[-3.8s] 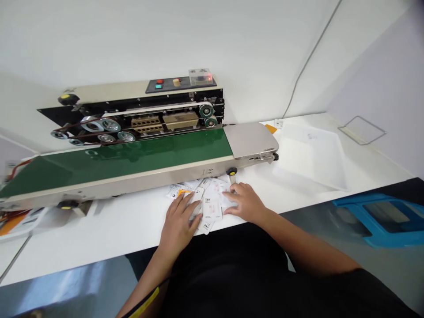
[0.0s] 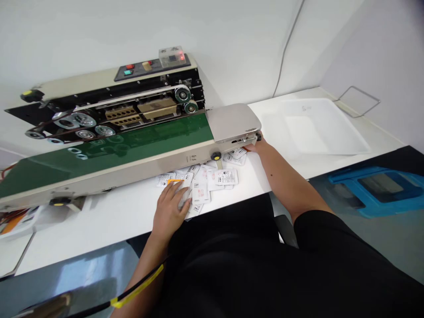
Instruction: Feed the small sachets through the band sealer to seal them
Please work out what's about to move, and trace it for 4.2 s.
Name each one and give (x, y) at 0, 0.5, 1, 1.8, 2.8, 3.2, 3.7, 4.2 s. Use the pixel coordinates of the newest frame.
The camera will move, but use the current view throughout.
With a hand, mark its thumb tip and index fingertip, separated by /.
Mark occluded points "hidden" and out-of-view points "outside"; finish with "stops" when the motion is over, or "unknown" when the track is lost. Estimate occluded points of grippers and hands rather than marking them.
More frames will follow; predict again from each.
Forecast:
white printed sachet: hidden hidden (267, 117) (230, 112) (191, 118) (187, 113) (166, 118) (141, 131)
orange sachet: (174, 182) (174, 182) (174, 182) (174, 182) (158, 200) stops
left hand: (188, 200)/(188, 190) (188, 199)/(188, 189) (188, 200)/(188, 190) (180, 198)/(179, 188) (173, 202)/(181, 196) stops

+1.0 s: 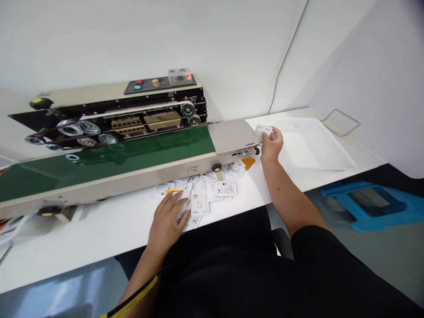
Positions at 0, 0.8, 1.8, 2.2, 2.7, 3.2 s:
white printed sachet: (265, 133) (239, 128) (200, 131) (193, 126) (172, 129) (146, 140)
orange sachet: (173, 192) (173, 192) (156, 210) stops
left hand: (187, 211)/(188, 200) (179, 209)/(178, 198) (172, 213)/(180, 207) stops
right hand: (267, 133)/(268, 126) (245, 128)/(255, 121) (209, 134)/(208, 131) (203, 130)/(197, 128) (169, 134)/(173, 126) (184, 234)/(168, 214)

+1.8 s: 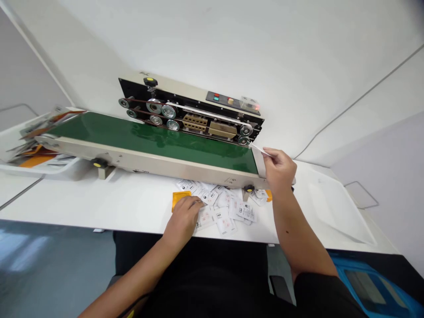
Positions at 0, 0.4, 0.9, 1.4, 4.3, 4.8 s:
white printed sachet: (261, 150) (247, 143) (227, 137) (203, 137) hidden hidden
left hand: (196, 209)/(204, 206) (199, 209)/(205, 208) (201, 211)/(206, 210) (197, 210)/(203, 207) (100, 106)/(93, 105) (122, 123)/(124, 129)
right hand: (266, 155)/(264, 153) (254, 149)/(249, 145) (225, 140)/(231, 136) (203, 235)/(197, 208) (203, 227)/(198, 219) unknown

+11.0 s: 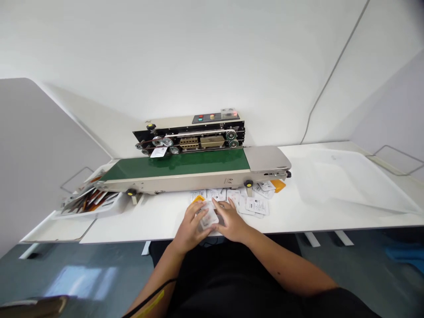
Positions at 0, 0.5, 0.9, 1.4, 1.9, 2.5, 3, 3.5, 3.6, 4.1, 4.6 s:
white printed sachet: (209, 215) (214, 221) (213, 223) (251, 140) (237, 143) (174, 150) stops
white printed sachet: hidden hidden hidden (232, 214) (232, 214) (232, 214) (218, 213) (223, 219) (217, 219) (215, 219) (236, 155)
left hand: (210, 225)/(209, 209) (206, 219)/(207, 215) (205, 217)/(202, 217) (201, 216)/(202, 216) (204, 218)/(205, 222) (208, 216)/(209, 209) (218, 225)/(218, 206) (217, 231)/(224, 225) (212, 224)/(216, 218) (208, 219)/(206, 214) (206, 219)/(204, 207)
right hand: (211, 225)/(210, 198) (216, 219)/(213, 213) (217, 219)/(216, 217) (256, 144)/(256, 139) (241, 146)/(241, 142) (225, 182)/(222, 177) (221, 213)/(216, 199) (226, 215)/(220, 202) (221, 220)/(216, 208) (220, 214)/(218, 210) (246, 157)/(246, 157)

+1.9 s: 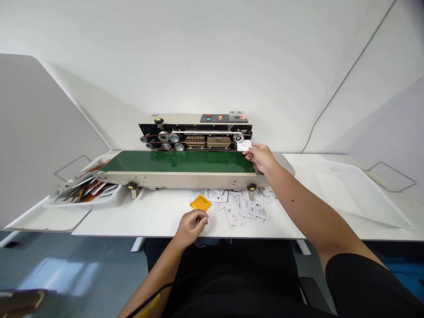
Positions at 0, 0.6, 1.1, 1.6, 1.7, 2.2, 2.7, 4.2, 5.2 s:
white printed sachet: (244, 146) (184, 146) (184, 146) (184, 146) (184, 146) (184, 146) (184, 146) hidden hidden
white printed sachet: (234, 216) (234, 216) (219, 213) (226, 220) (220, 220) (217, 219) (245, 157) (238, 146) (203, 146)
left hand: (206, 217)/(206, 222) (210, 216)/(211, 209) (218, 226)/(220, 207) (218, 232)/(226, 226) (214, 224)/(217, 219) (210, 219)/(207, 214) (208, 219)/(207, 207) (210, 221)/(212, 217) (220, 230)/(222, 211)
right hand: (247, 149)/(247, 145) (231, 183)/(228, 178) (222, 214)/(218, 199) (230, 216)/(224, 202) (224, 221)/(219, 209) (222, 215)/(220, 211) (253, 160)/(253, 160) (240, 150)/(243, 149) (221, 239)/(217, 218)

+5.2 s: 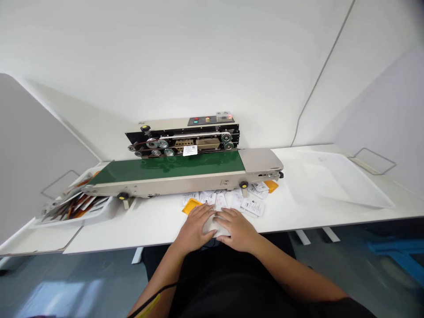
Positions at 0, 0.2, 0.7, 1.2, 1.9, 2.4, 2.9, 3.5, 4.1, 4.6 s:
orange sachet: (272, 185) (272, 185) (272, 185) (267, 186) (265, 195) stops
white printed sachet: hidden hidden hidden (258, 189) (256, 194) (255, 192) (257, 191) (262, 188) (214, 230) (248, 144)
left hand: (216, 231)/(217, 212) (216, 227)/(217, 209) (215, 226)/(216, 210) (215, 226)/(216, 211) (215, 226)/(216, 211) (215, 226)/(216, 211) (214, 226)/(216, 212) (215, 226)/(216, 210) (209, 225)/(210, 221) (203, 222)/(205, 213)
right hand: (218, 241)/(212, 220) (218, 237)/(214, 217) (262, 197)/(262, 191) (263, 192)/(266, 181) (261, 199)/(260, 189) (257, 201)/(253, 188) (266, 196)/(258, 194) (272, 189)/(272, 182) (222, 230)/(217, 227) (249, 149)/(250, 143)

